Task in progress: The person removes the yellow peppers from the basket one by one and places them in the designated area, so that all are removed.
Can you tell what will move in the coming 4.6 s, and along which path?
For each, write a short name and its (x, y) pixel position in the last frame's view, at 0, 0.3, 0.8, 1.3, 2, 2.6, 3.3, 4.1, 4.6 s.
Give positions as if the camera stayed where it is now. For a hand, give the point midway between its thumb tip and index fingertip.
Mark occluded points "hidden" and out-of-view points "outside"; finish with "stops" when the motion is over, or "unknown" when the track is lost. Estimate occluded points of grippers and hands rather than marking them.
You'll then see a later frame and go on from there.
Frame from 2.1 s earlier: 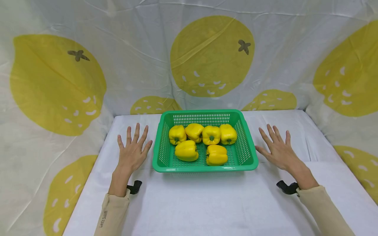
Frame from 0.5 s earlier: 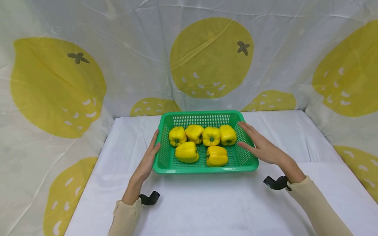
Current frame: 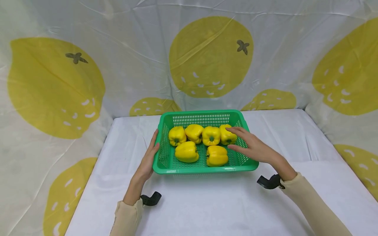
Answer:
yellow bell pepper: (217, 156) (217, 156) (217, 156) (216, 156) (215, 157) (215, 155) (220, 146) (235, 136) (249, 129)
right hand: (224, 138) (220, 144) (214, 151) (210, 154) (209, 156) (210, 153) (217, 144) (234, 133) (249, 126)

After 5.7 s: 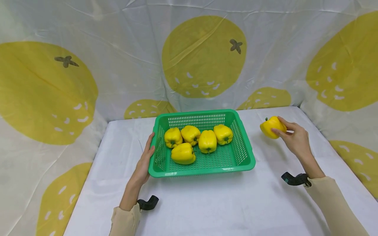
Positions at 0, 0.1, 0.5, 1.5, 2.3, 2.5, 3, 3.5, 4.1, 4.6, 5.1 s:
yellow bell pepper: (273, 128) (274, 128) (273, 130) (263, 133) stops
right hand: (273, 122) (273, 122) (273, 124) (263, 126) (263, 126) (263, 126) (265, 122) (255, 118) (241, 117) (232, 112) (220, 110)

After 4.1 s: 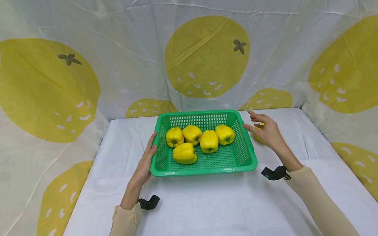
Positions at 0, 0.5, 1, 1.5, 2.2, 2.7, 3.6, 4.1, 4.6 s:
yellow bell pepper: (209, 142) (209, 142) (209, 142) (209, 142) (209, 142) (209, 142) (208, 144) (209, 148) (207, 151)
right hand: (244, 118) (234, 112) (222, 110) (211, 111) (205, 115) (202, 126) (205, 141) (205, 145) (205, 147)

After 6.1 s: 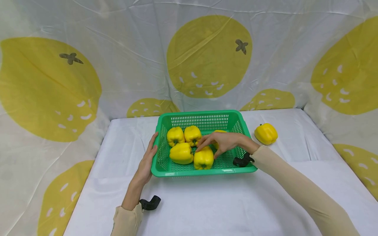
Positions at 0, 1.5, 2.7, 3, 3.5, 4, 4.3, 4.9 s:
yellow bell pepper: (204, 158) (201, 157) (210, 135) (218, 126) (237, 118) (259, 114) (272, 115) (290, 120)
right hand: (201, 157) (197, 155) (207, 132) (216, 123) (235, 115) (258, 110) (271, 110) (290, 114)

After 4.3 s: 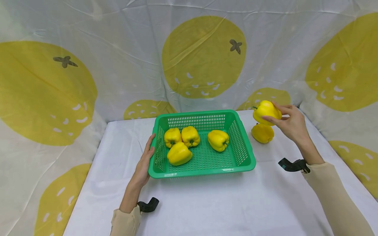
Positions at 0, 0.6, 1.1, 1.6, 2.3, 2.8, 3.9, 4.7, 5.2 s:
yellow bell pepper: (267, 113) (286, 118) (285, 124) (284, 128) stops
right hand: (266, 109) (286, 112) (285, 118) (284, 122) (283, 122) (284, 120) (249, 101) (218, 100) (197, 111)

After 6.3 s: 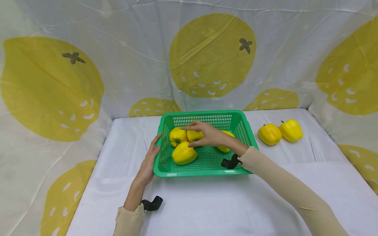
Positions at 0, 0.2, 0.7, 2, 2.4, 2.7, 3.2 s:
yellow bell pepper: (184, 153) (184, 153) (184, 153) (186, 155) (188, 156) (189, 157) (194, 158)
right hand: (181, 137) (181, 142) (180, 149) (182, 155) (184, 155) (185, 156) (190, 156)

